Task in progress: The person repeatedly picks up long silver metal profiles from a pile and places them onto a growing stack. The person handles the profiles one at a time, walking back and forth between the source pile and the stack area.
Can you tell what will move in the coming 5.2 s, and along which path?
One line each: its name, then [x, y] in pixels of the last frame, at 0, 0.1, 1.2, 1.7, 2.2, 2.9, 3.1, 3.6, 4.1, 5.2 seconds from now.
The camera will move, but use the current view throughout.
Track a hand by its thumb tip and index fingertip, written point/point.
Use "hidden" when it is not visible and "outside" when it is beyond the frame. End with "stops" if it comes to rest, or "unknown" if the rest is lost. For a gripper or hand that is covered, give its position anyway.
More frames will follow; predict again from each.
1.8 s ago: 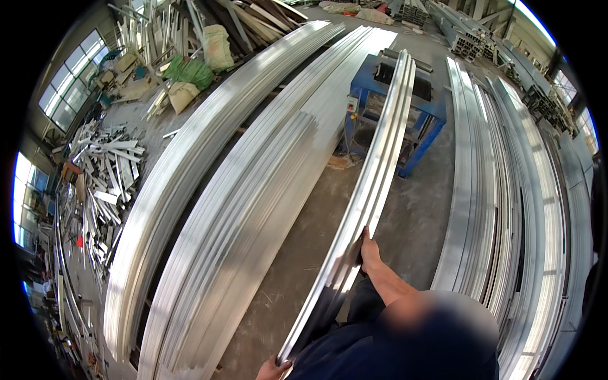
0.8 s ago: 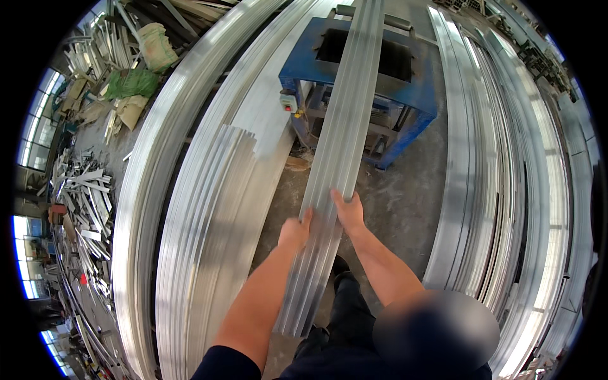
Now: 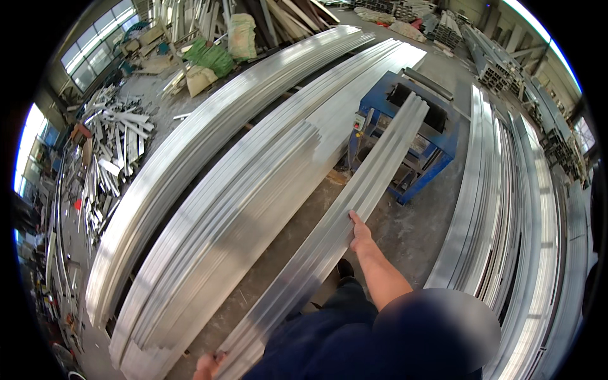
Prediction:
long ribbed silver metal profile: [340, 220] [333, 237] [470, 86] [314, 228] [368, 199] [402, 145] [404, 136] [390, 150] [358, 210] [365, 195]
left hand: [224, 355]/[216, 357] [220, 353]/[210, 354] [211, 323]/[196, 321] [168, 314]/[133, 279] [274, 347]/[261, 347] [391, 157]/[371, 166] [397, 141]/[378, 150] [367, 181]/[347, 190] [258, 349]/[246, 349] [297, 283]/[285, 291]
right hand: [351, 212]/[347, 214] [354, 216]/[350, 219] [478, 102]/[491, 95] [341, 232]/[341, 209] [330, 247]/[332, 237] [408, 215]/[418, 212] [405, 227]/[414, 224] [410, 191]/[416, 189] [349, 208]/[340, 207] [380, 230]/[380, 237]

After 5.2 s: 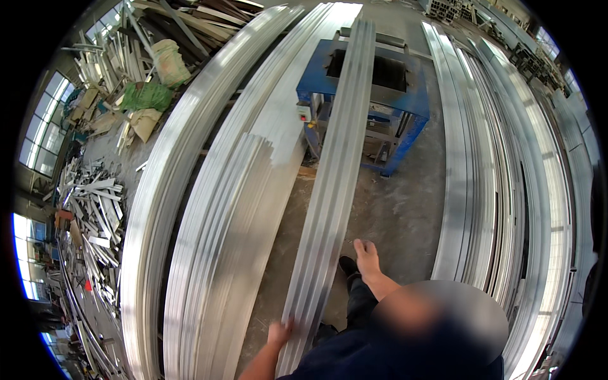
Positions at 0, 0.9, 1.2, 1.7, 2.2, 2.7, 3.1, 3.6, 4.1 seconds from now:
long ribbed silver metal profile: [333, 195] [346, 126] [338, 171] [312, 288] [242, 309] [222, 315] [200, 323] [203, 315] [220, 294]
left hand: [294, 317]/[287, 325] [327, 149]/[314, 167] [298, 283]/[288, 295] outside outside outside [190, 373]/[188, 374] [188, 357]/[188, 355] [187, 341]/[181, 336]
right hand: [359, 241]/[363, 244] [410, 216]/[409, 225] [360, 153]/[375, 157] [322, 272]/[323, 272] [245, 307]/[250, 306] [224, 309]/[231, 310] [220, 315]/[233, 316] [257, 364]/[271, 363] outside

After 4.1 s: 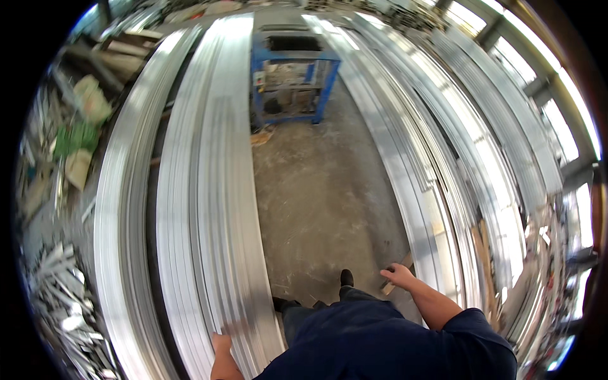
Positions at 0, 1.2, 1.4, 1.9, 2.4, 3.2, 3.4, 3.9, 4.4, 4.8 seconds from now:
long ribbed silver metal profile: hidden hidden hidden [416, 170] [387, 120] [356, 87] [347, 86] [319, 87] [300, 105] [287, 91]
left hand: [227, 331]/[216, 333] [344, 152]/[334, 158] [350, 151]/[342, 157] [386, 160]/[380, 165] [413, 135]/[408, 144] [383, 93]/[371, 95] [378, 85]/[360, 84] [378, 166]/[369, 178] [354, 179]/[350, 198] [321, 101]/[309, 114]
right hand: [382, 273]/[387, 271] [448, 219]/[444, 227] [445, 200]/[442, 207] [429, 177]/[425, 185] [435, 158]/[431, 158] [377, 89]/[365, 97] [370, 71]/[356, 75] [342, 69]/[334, 78] [318, 84]/[319, 94] [306, 66]/[307, 74]

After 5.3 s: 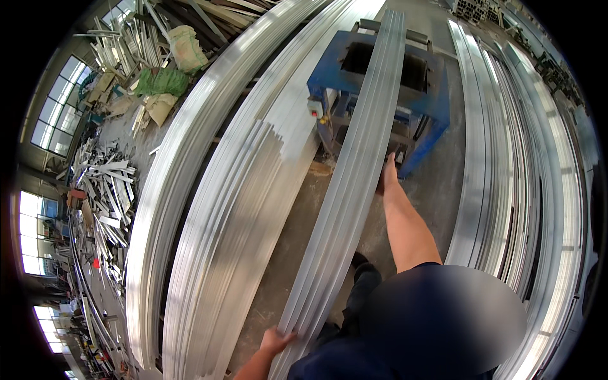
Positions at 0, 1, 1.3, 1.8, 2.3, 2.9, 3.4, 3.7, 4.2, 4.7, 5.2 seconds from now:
long ribbed silver metal profile: [353, 185] [353, 193] [367, 155] [369, 160] [338, 217] [437, 185] outside [173, 181] [287, 313] [360, 233] [368, 145]
left hand: [296, 334]/[284, 333] [282, 339]/[273, 344] [344, 195]/[331, 210] [331, 226]/[317, 238] outside [273, 342]/[255, 331] [208, 355]/[186, 350] [153, 368]/[124, 368] outside/[234, 379] outside [341, 217]/[320, 216]
right hand: [390, 151]/[369, 159] [342, 253]/[350, 252] [419, 256]/[419, 258] [411, 220]/[409, 223] [346, 213]/[342, 220] [527, 158]/[504, 146] unknown

